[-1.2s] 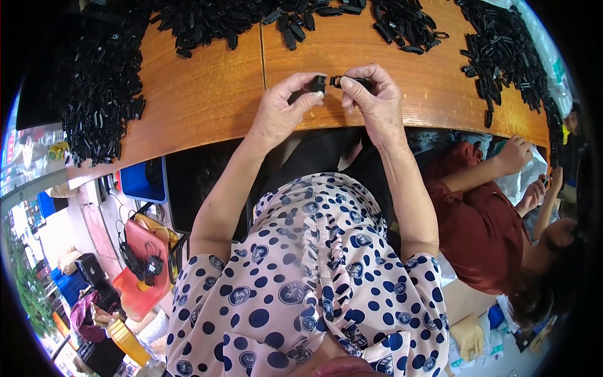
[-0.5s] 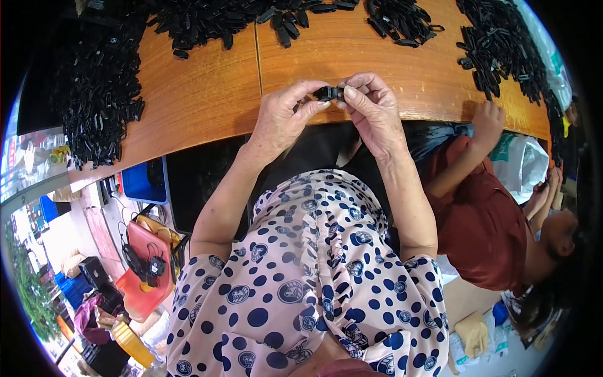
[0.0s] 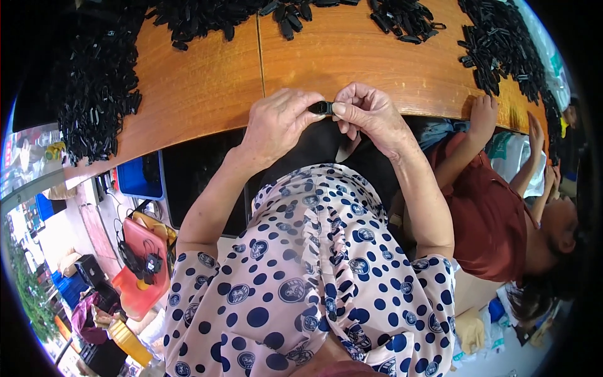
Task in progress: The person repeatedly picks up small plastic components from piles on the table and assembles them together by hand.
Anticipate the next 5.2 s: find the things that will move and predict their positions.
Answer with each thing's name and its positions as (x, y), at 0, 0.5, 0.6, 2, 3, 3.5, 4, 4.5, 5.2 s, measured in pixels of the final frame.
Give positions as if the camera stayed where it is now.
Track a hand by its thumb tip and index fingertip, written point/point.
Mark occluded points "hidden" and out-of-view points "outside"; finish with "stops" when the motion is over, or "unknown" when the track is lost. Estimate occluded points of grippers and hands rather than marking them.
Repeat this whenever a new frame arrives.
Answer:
black plastic clip body: (317, 107) (306, 124) (291, 129) hidden hidden hidden hidden hidden hidden
black plastic loop frame: (334, 108) (309, 127) (294, 133) hidden hidden hidden hidden hidden hidden
black plastic clip body: hidden hidden hidden (280, 40) (318, 84) (321, 88) (331, 81) hidden hidden
black plastic loop frame: hidden hidden hidden (359, 39) (344, 81) (333, 88) (334, 85) hidden hidden
black plastic clip body: hidden hidden hidden hidden hidden hidden (299, 16) (296, 20) (311, 60)
black plastic loop frame: hidden hidden hidden hidden hidden hidden hidden (407, 39) (358, 58)
left hand: (317, 116)/(317, 101) (300, 126)/(305, 111) (286, 132)/(292, 113) (278, 50)/(277, 38) (322, 92)/(317, 77) (325, 95)/(324, 82) (332, 76)/(339, 74) (296, 22)/(286, 26) (320, 62)/(311, 47)
right hand: (335, 106)/(337, 104) (314, 119)/(289, 127) (301, 128)/(280, 137) (363, 47)/(370, 40) (341, 77)/(346, 75) (338, 83)/(331, 91) (347, 80)/(324, 93) (404, 45)/(410, 36) (359, 63)/(358, 54)

